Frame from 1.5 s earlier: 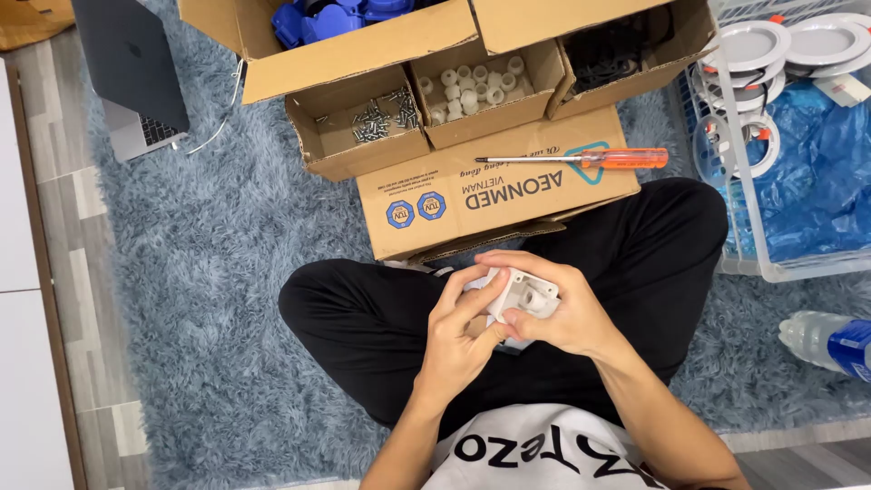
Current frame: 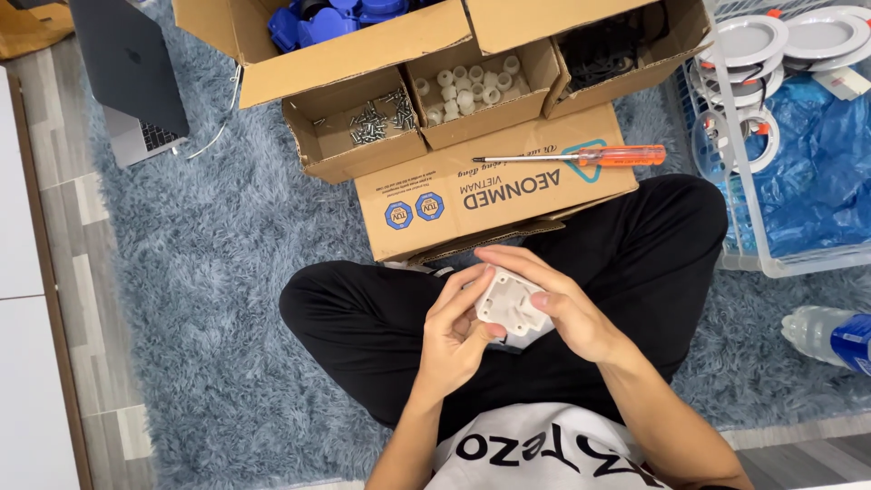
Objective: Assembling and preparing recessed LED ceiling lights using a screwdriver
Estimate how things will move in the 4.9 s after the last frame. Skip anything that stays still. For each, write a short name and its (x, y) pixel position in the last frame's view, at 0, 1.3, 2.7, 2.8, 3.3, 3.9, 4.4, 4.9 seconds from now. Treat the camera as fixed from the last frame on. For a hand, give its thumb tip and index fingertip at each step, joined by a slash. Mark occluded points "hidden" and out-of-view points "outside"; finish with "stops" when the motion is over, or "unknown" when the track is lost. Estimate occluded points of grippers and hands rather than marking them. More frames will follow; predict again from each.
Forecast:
white plastic socket housing: (513, 308) (485, 300) (481, 326) (480, 327) (482, 318) stops
left hand: (512, 326)/(494, 266) (504, 337)/(453, 283) (492, 356)/(460, 291) (490, 353)/(462, 298) (504, 347)/(472, 311) stops
right hand: (533, 300)/(485, 260) (529, 291)/(527, 292) (498, 360)/(504, 329) (500, 360)/(498, 327) (481, 379)/(492, 318) (478, 361)/(494, 312) stops

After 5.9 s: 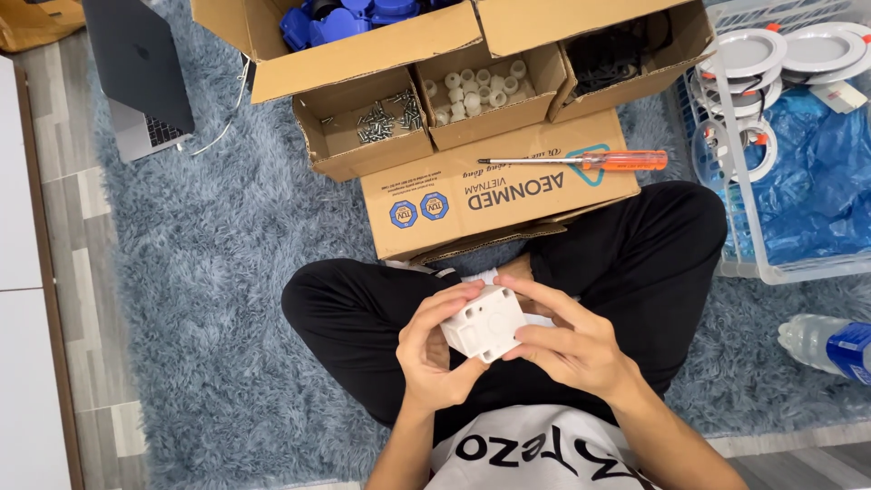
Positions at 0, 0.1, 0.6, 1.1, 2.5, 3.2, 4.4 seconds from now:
white plastic socket housing: (485, 323) (484, 322) (484, 325) (484, 323) (573, 76) outside outside
left hand: (493, 352)/(465, 303) (494, 352)/(466, 304) (492, 354)/(466, 304) (489, 352)/(465, 302) (520, 330)/(523, 301) (526, 319)/(527, 302) (542, 308)/(542, 300)
right hand: (504, 357)/(514, 336) (504, 358)/(512, 337) (504, 356)/(512, 339) (503, 353)/(508, 337) (592, 121)/(625, 69) outside (763, 55)/(766, 61)

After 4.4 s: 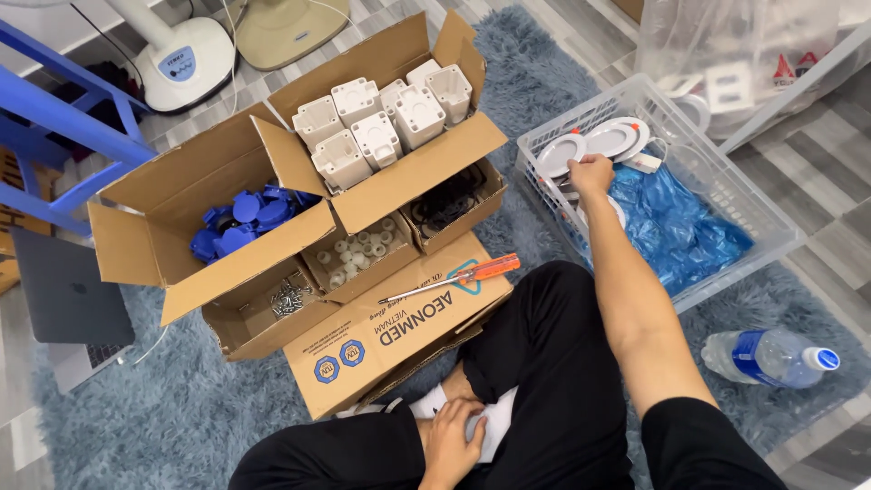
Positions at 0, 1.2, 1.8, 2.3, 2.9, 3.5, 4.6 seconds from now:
round white downlight cover: (561, 154) (358, 439) (382, 435) (394, 435) (372, 399) (325, 369) (325, 369)
gray metal downlight body with orange clips: hidden (374, 437) (387, 433) (399, 440) (435, 391) (431, 373) (406, 349)
left hand: (482, 419)/(481, 411) (365, 462)/(338, 395) outside/(360, 394) (357, 455)/(381, 381) (306, 410)/(340, 373) (307, 402)/(270, 377) (428, 367)/(388, 323)
right hand: (573, 162)/(577, 165) outside/(387, 489) (381, 456)/(381, 404) (395, 464)/(389, 412) (450, 379)/(423, 361) (442, 341)/(426, 341) (467, 292)/(460, 270)

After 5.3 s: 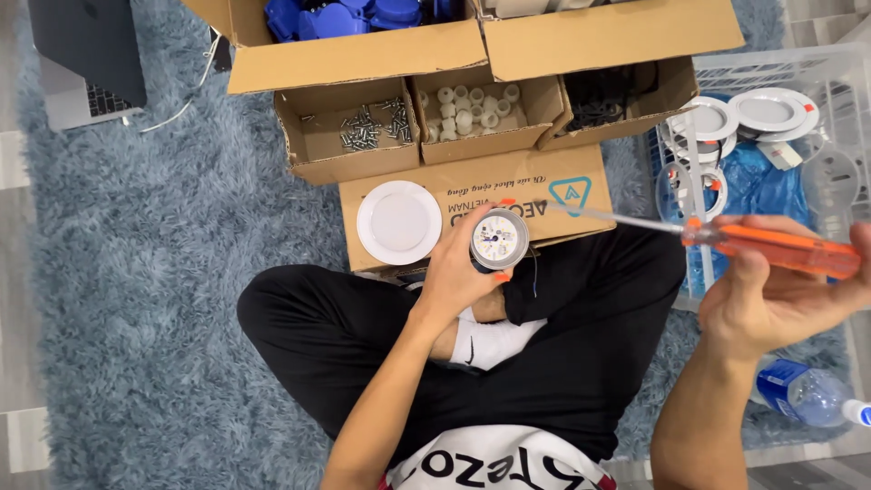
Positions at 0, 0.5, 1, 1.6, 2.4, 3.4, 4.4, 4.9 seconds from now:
orange-handled screwdriver: (721, 237) (619, 231) (600, 233) (563, 227) (561, 239) (572, 242) (588, 249) (574, 256)
right hand: (747, 246)/(862, 231) (640, 236)/(721, 208) (607, 252)/(682, 219) (546, 238)/(598, 193) (545, 248)/(593, 214) (555, 250)/(625, 220) (579, 258)/(663, 222) (559, 277)/(615, 245)

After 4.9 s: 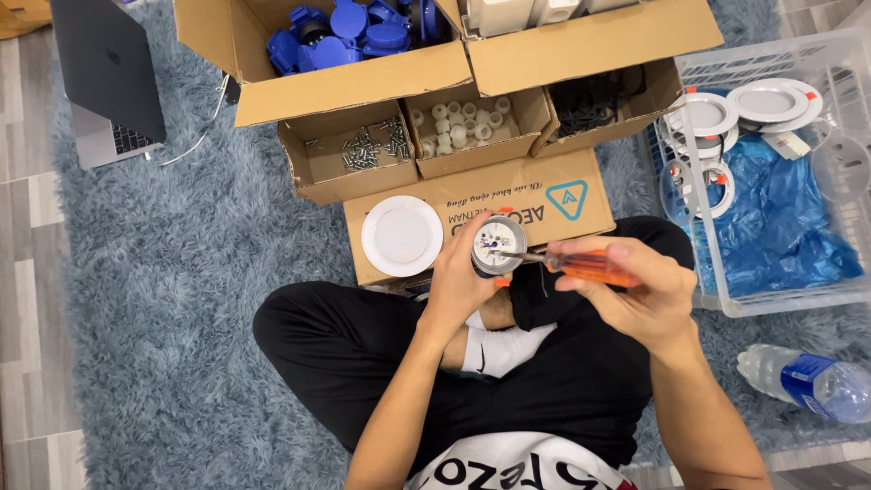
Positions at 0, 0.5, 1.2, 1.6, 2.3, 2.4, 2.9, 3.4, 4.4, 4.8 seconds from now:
orange-handled screwdriver: (565, 261) (569, 268) (579, 266) (600, 254) (603, 255) (606, 262) (603, 267) (665, 273) (561, 315) (558, 334)
gray metal downlight body with orange clips: (498, 246) (499, 245) (499, 246) (499, 246) (500, 247) (500, 246) (499, 247) (497, 248) (500, 309) (492, 317)
left hand: (510, 272)/(490, 212) (510, 271)/(489, 212) (510, 272)/(490, 212) (505, 277)/(488, 213) (514, 276)/(489, 214) (510, 277)/(489, 214) (507, 277)/(488, 214) (508, 280)/(487, 216) (476, 295)/(504, 296) (490, 334)/(473, 272)
right hand: (557, 283)/(606, 248) (559, 284)/(613, 250) (572, 287)/(657, 255) (597, 273)/(681, 245) (601, 274)/(685, 246) (600, 282)/(689, 255) (597, 285)/(680, 259) (680, 267)/(795, 251) (530, 323)/(533, 288) (514, 339)/(518, 312)

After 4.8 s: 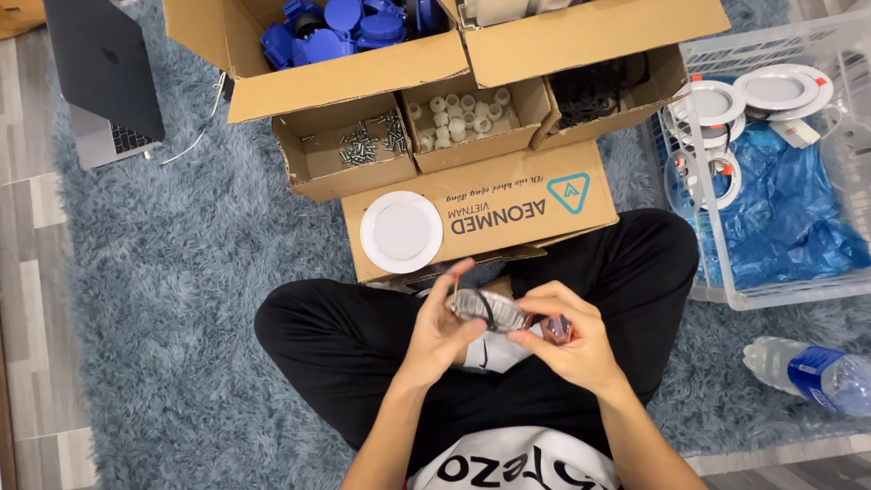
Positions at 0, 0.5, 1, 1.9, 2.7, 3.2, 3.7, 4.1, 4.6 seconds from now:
orange-handled screwdriver: (555, 327) (562, 345) (565, 355) (569, 328) (545, 319) (551, 320) (554, 324) (561, 321) (532, 306)
gray metal downlight body with orange clips: (489, 310) (487, 327) (492, 329) (496, 322) (484, 320) (486, 317) (488, 314) (490, 310) outside
left hand: (486, 327)/(470, 264) (487, 348)/(462, 290) (474, 347)/(475, 330) (486, 347)/(459, 294) (462, 323)/(445, 333) (458, 320)/(453, 325) (464, 342)/(454, 309) (465, 339)/(475, 316) (310, 35)/outside
right hand: (511, 332)/(515, 304) (514, 341)/(512, 320) (520, 348)/(518, 333) (520, 333)/(538, 271) (517, 322)/(513, 318) (522, 320)/(516, 313) (525, 341)/(523, 308) (526, 330)/(528, 269) (523, 293)/(518, 282)

